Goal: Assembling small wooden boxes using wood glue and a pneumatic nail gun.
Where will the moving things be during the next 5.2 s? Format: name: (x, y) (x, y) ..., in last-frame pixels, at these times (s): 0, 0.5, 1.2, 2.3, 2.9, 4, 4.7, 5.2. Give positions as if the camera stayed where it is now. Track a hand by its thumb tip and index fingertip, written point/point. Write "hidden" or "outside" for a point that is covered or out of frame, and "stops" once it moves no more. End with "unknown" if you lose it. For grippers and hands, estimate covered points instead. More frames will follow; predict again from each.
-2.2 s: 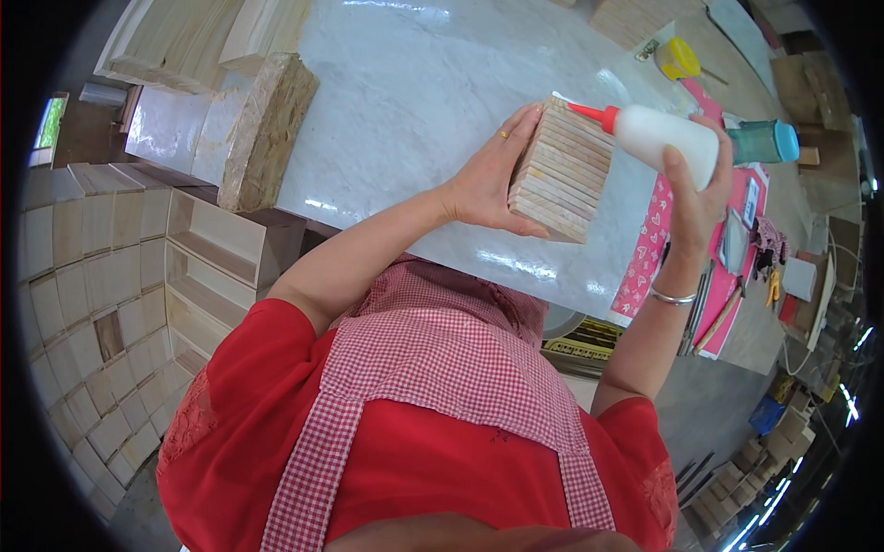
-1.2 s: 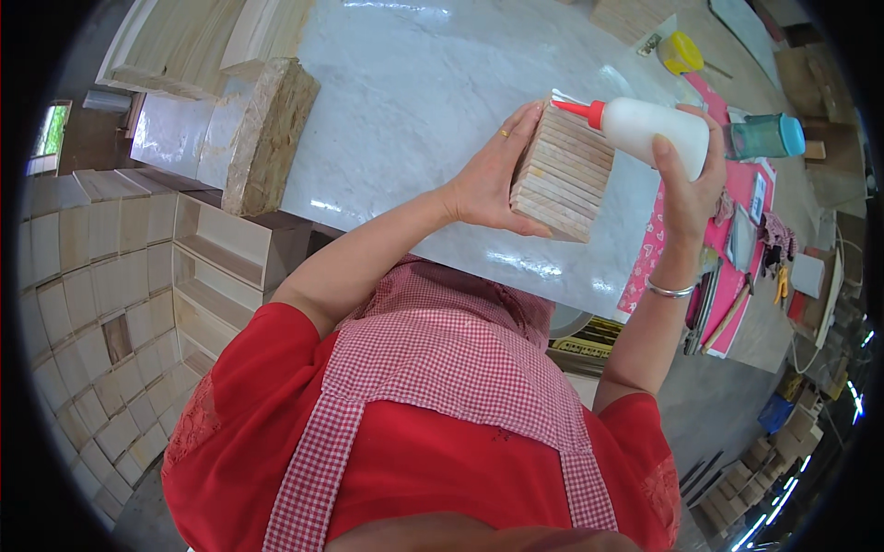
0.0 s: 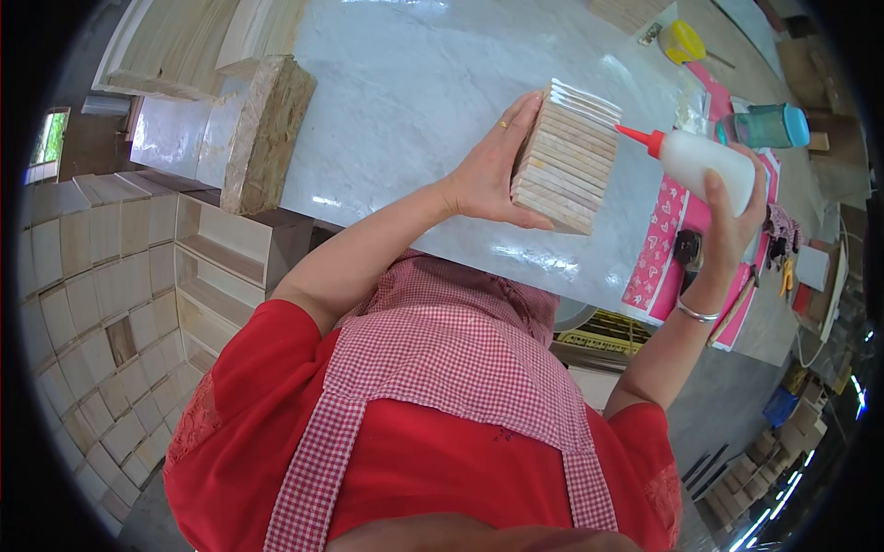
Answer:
white glue bottle with red nozzle: (702, 167) (653, 139) (658, 150) (661, 159) (658, 164) (657, 171) (645, 170) (698, 213)
right hand: (709, 169)/(732, 149) (660, 143)/(687, 116) (664, 152)/(690, 127) (666, 162)/(693, 134) (666, 167)/(694, 140) (662, 175)/(692, 143) (650, 178)/(680, 142) (701, 215)/(729, 187)

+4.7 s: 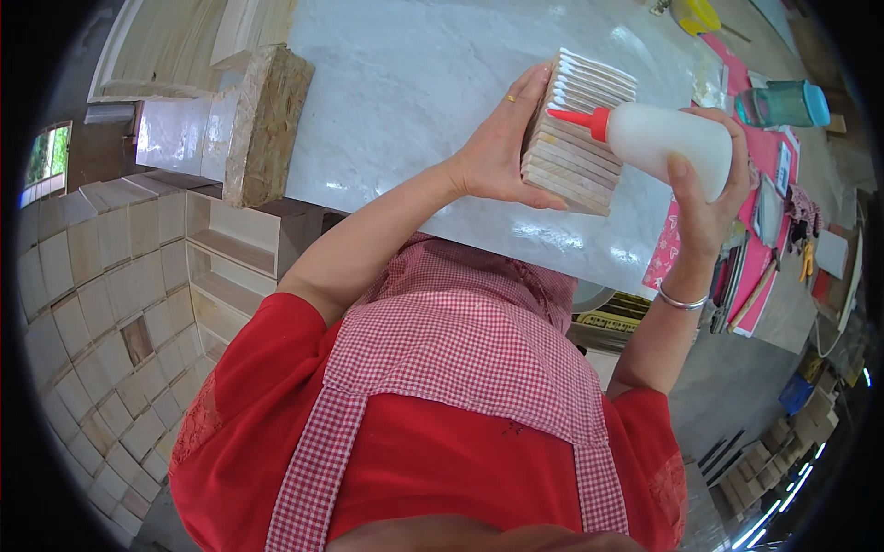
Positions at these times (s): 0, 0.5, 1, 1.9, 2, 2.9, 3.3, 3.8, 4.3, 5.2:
white glue bottle with red nozzle: (663, 144) (719, 191) (668, 157) (668, 168) (687, 178) (673, 180) (707, 210) (677, 189) (682, 206) (683, 220)
right hand: (669, 152)/(699, 114) (724, 194)/(752, 164) (675, 163)/(706, 123) (676, 175)/(706, 134) (694, 184)/(724, 146) (682, 188)/(711, 148) (716, 219)/(743, 183) (684, 197)/(716, 156) (690, 215)/(724, 175) (693, 235)/(726, 189)

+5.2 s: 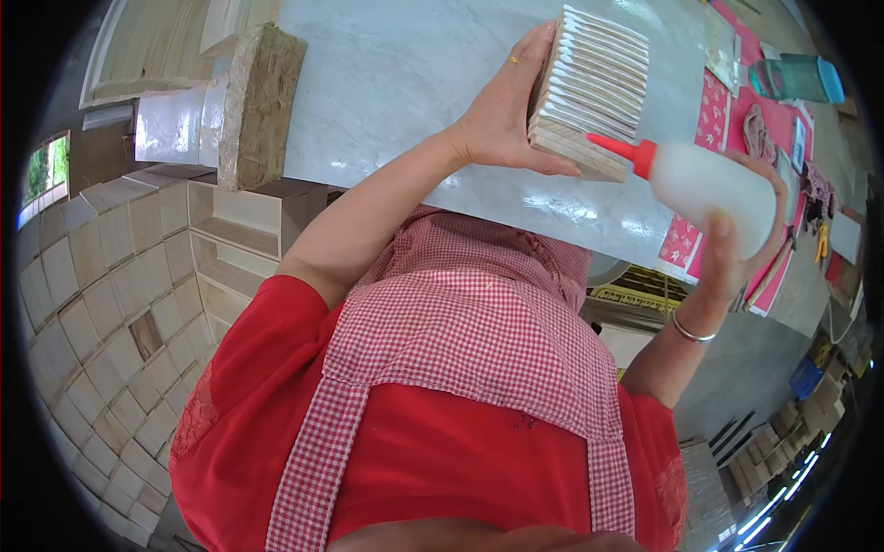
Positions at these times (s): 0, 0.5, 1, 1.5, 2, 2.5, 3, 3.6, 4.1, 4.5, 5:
white glue bottle with red nozzle: (707, 190) (710, 192) (687, 186) (714, 213) (679, 191) (724, 236) (741, 142) (728, 130) stops
stack of small wooden boards: (590, 94) (591, 94) (591, 95) (591, 96) (592, 93) (595, 94) (585, 95) (583, 95) (718, 26) (701, 18) (702, 20)
right hand: (717, 208)/(749, 161) (715, 205)/(749, 161) (696, 208)/(733, 152) (719, 230)/(754, 185) (682, 210)/(723, 157) (733, 250)/(765, 211) (733, 143)/(749, 167) (632, 112)/(615, 67) (757, 55)/(725, 21) (749, 59)/(718, 34) (691, 66)/(711, 71)

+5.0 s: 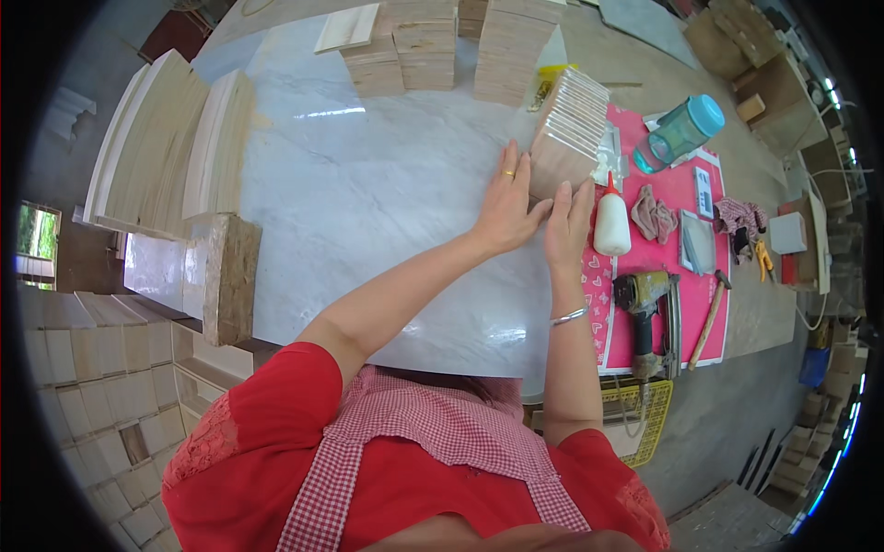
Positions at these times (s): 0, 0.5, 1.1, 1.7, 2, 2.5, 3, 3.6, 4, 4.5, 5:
small square wooden board: (555, 171) (525, 235) (449, 256) (438, 248) (439, 252) (436, 250) (435, 247) (435, 248) (429, 247) (420, 245) (405, 204)
left hand: (546, 199)/(520, 151) (499, 264)/(506, 240) (422, 284)/(429, 264) (411, 273)/(414, 252) stops
right hand: (561, 185)/(589, 175) (494, 252)/(539, 202) (608, 63)/(616, 55) (609, 48)/(602, 46) (589, 76)/(590, 80) (586, 74)/(603, 74) (594, 67)/(600, 73) (584, 73)/(595, 78) (590, 77)/(592, 83) (580, 77)/(593, 72) (490, 198)/(498, 165)

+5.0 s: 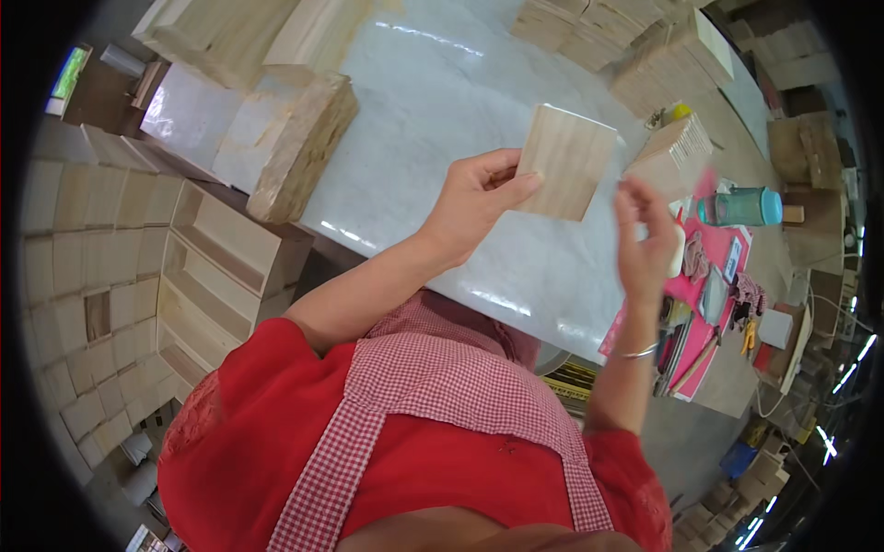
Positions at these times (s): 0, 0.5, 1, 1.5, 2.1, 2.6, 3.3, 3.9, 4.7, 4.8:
small square wooden board: (564, 163) (561, 230) (564, 262) (553, 258) (541, 266) (550, 278) (568, 286) (547, 293) (502, 267) (500, 262)
long wooden plank: hidden hidden hidden hidden hidden (314, 41) (341, 181) (354, 182) (363, 180) (363, 180)
stack of long narrow wooden planks: (320, 34) (320, 34) (320, 34) (339, 16) (318, 45) (304, 63) stops
left hand: (532, 181)/(541, 166) (522, 199)/(526, 161) (355, 53)/(303, 11) (346, 83)/(283, 40) (300, 126)/(256, 75) (336, 48)/(302, 31) (334, 194)/(340, 163) (432, 226)/(453, 165) (488, 271)/(501, 256) (480, 246)/(496, 248)
right hand: (622, 195)/(637, 172) (560, 231)/(551, 208) (566, 259)/(555, 252) (554, 253)/(542, 250) (541, 261)/(530, 257) (551, 277)/(539, 270) (565, 287)/(557, 278) (529, 294)/(548, 278) (494, 295)/(540, 255) (502, 296)/(531, 259)

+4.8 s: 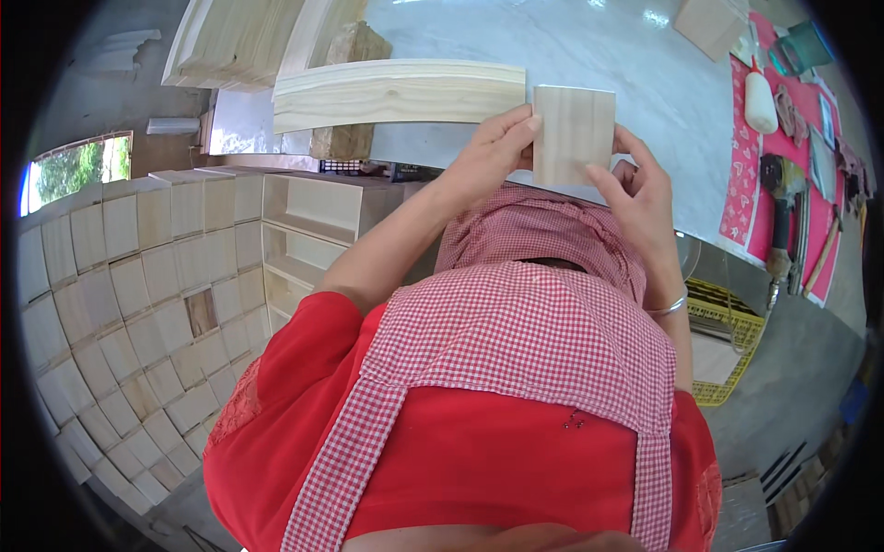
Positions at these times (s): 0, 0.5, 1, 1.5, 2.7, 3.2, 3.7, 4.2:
small square wooden board: (573, 135) (602, 144) (615, 154) (585, 135) (587, 138) hidden hidden hidden
long wooden plank: (398, 94) (398, 94) (387, 98) (445, 113) (467, 111) stops
left hand: (541, 119)/(565, 123) (560, 128)/(564, 117) (521, 132)/(516, 71) (556, 171)/(578, 85) (566, 171)/(585, 87) (565, 168)/(581, 86) stops
right hand: (588, 173)/(608, 128) (607, 160)/(610, 142) (601, 170)/(610, 148) (566, 155)/(598, 103) (556, 166)/(598, 97) (560, 233)/(583, 148) (556, 242)/(582, 168) (567, 236)/(586, 159)

